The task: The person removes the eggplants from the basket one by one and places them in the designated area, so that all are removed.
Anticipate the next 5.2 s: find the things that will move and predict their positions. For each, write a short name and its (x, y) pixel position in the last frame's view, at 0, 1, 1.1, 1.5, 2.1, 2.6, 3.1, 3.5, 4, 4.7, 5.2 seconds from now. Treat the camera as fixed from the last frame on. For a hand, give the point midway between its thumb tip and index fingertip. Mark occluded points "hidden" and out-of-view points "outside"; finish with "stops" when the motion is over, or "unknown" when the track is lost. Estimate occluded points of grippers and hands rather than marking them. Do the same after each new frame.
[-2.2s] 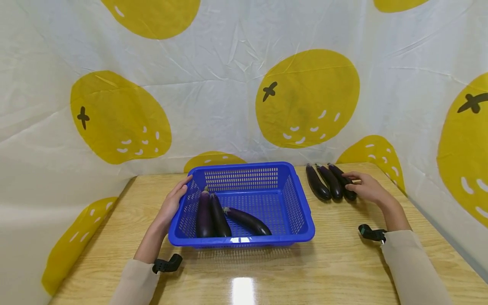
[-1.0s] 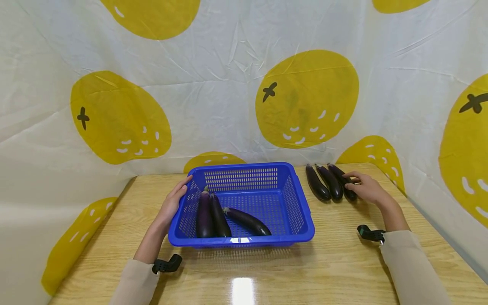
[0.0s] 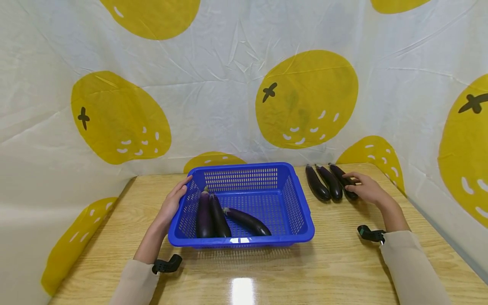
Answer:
right hand: (350, 182) (350, 184) (350, 184) (349, 185) (352, 183) (352, 177) (341, 166) (327, 165) (291, 168) (249, 185) (240, 207)

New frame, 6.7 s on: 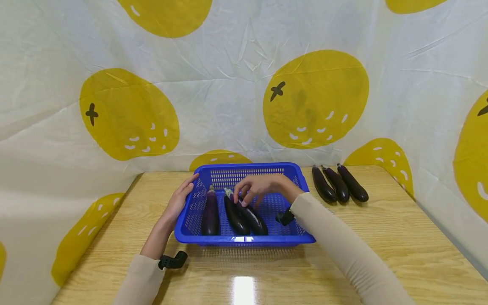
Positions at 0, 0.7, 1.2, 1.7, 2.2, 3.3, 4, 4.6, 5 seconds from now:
dark purple eggplant: (252, 217) (244, 197) (255, 185) (279, 172) (315, 165) (374, 168) (385, 172) (386, 177) (385, 177)
right hand: (243, 206) (243, 187) (257, 175) (285, 164) (324, 160) (389, 164) (397, 168) (394, 171) (393, 171)

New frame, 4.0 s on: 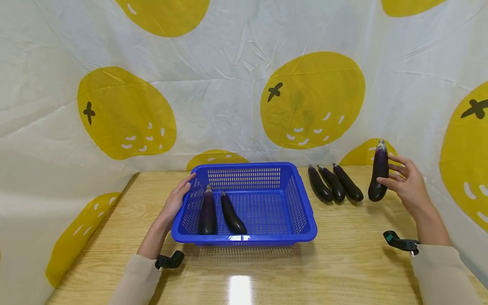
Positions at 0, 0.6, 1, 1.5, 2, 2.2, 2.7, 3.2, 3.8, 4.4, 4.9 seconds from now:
dark purple eggplant: (380, 173) (381, 177) (380, 177) (380, 176) (377, 175) (373, 174) (364, 178) (362, 182) stops
right hand: (391, 168) (389, 172) (388, 171) (387, 177) (386, 182) (383, 182) (376, 185) (373, 187) stops

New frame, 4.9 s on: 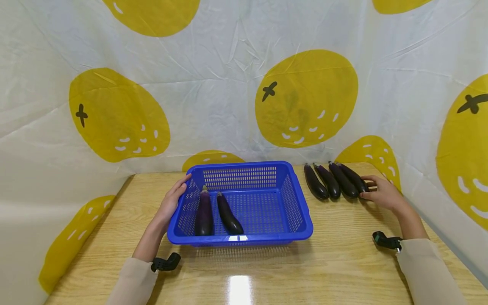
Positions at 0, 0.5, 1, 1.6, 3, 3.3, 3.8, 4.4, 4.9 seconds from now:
right hand: (366, 187) (365, 187) (368, 181) (361, 168) (282, 160) (257, 165) (235, 188) (229, 199) (228, 203)

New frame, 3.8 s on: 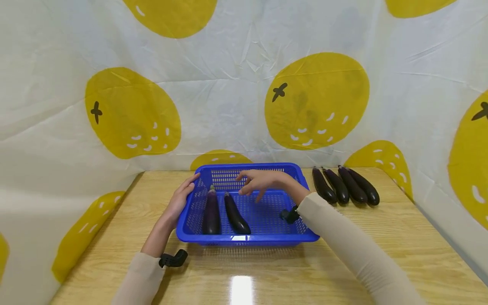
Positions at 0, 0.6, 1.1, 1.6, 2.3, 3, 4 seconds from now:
dark purple eggplant: (236, 215) (236, 215) (236, 216) (237, 217) (236, 216) (236, 211) (243, 193)
right hand: (242, 188) (236, 199) (235, 203) (234, 205) (234, 207) (234, 201) (242, 180)

